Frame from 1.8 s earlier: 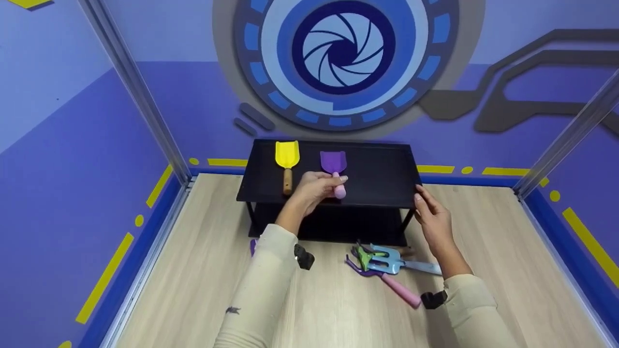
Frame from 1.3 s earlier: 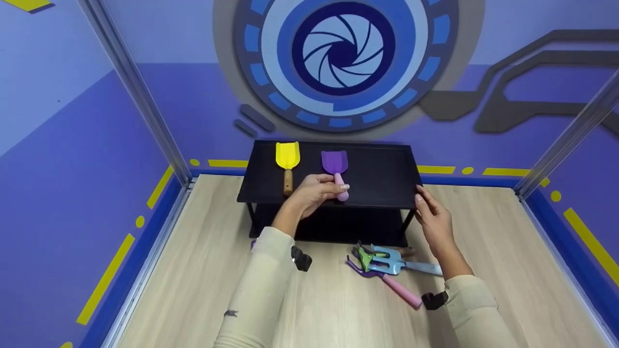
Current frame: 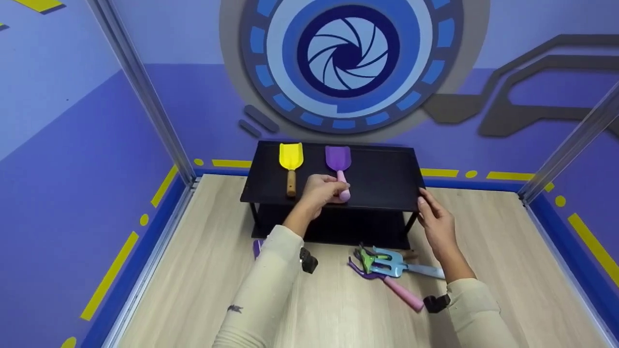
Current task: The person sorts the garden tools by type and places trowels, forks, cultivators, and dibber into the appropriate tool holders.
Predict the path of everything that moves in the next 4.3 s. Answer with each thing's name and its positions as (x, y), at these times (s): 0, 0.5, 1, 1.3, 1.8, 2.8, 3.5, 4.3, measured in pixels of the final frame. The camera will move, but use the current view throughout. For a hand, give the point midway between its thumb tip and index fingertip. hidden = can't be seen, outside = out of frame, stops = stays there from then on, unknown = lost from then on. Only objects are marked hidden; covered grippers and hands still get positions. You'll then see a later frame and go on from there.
left hand: (350, 189) (349, 190) (344, 190) (345, 189) (345, 187) (346, 182) (339, 176) (301, 166)

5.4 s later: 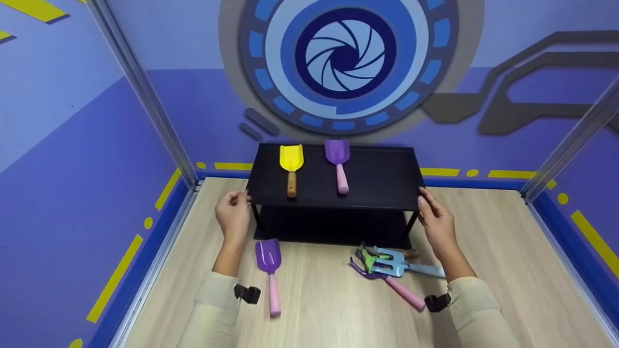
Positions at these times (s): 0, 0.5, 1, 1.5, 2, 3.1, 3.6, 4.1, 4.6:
left hand: (248, 196) (246, 205) (269, 231) (280, 258) (288, 261) (276, 261) (272, 262) (274, 271) (273, 273)

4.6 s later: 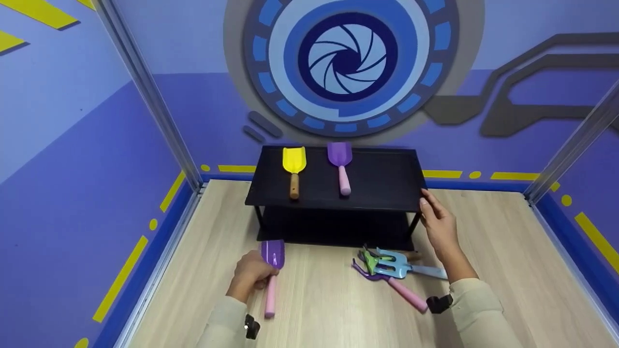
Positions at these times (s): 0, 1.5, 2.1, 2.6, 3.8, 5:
purple trowel with pink handle: (273, 276) (266, 271) (264, 268) (259, 262) (233, 215) (320, 187)
left hand: (276, 275) (275, 279) (272, 277) (266, 271) (243, 224) (329, 196)

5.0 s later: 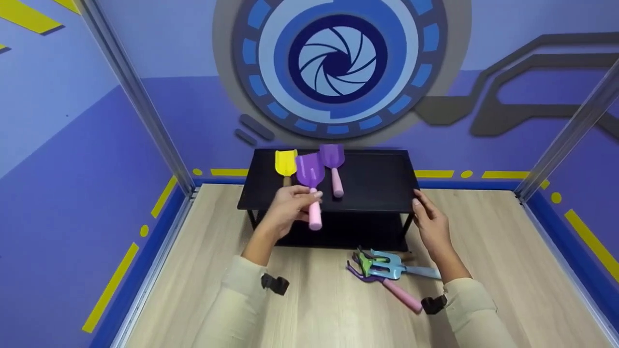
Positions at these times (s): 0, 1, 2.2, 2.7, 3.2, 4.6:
purple trowel with pink handle: (312, 189) (366, 193) (374, 187) (378, 182) (378, 177) (379, 174)
left hand: (322, 198) (375, 204) (385, 197) (388, 194) (384, 192) (383, 186)

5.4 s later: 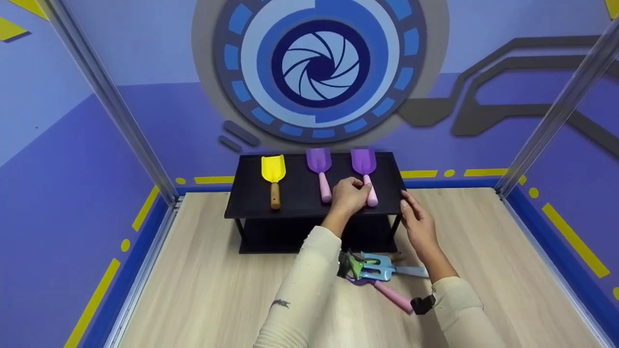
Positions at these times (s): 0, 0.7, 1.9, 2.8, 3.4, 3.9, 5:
left hand: (370, 188) (367, 190) (300, 246) (238, 215) stops
right hand: (406, 199) (406, 199) (424, 229) (417, 250) (413, 270) (413, 281) (410, 280)

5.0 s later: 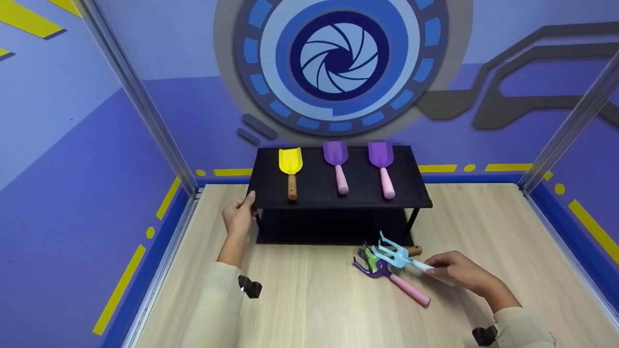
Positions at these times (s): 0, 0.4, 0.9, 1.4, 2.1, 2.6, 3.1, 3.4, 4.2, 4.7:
light blue garden fork: (409, 260) (397, 260) (379, 257) (365, 259) (347, 258) (332, 256) (316, 256) (310, 255) (304, 255) (303, 249)
right hand: (427, 274) (415, 273) (395, 271) (382, 271) (364, 271) (347, 271) (328, 272) (320, 269) (311, 270) (309, 263)

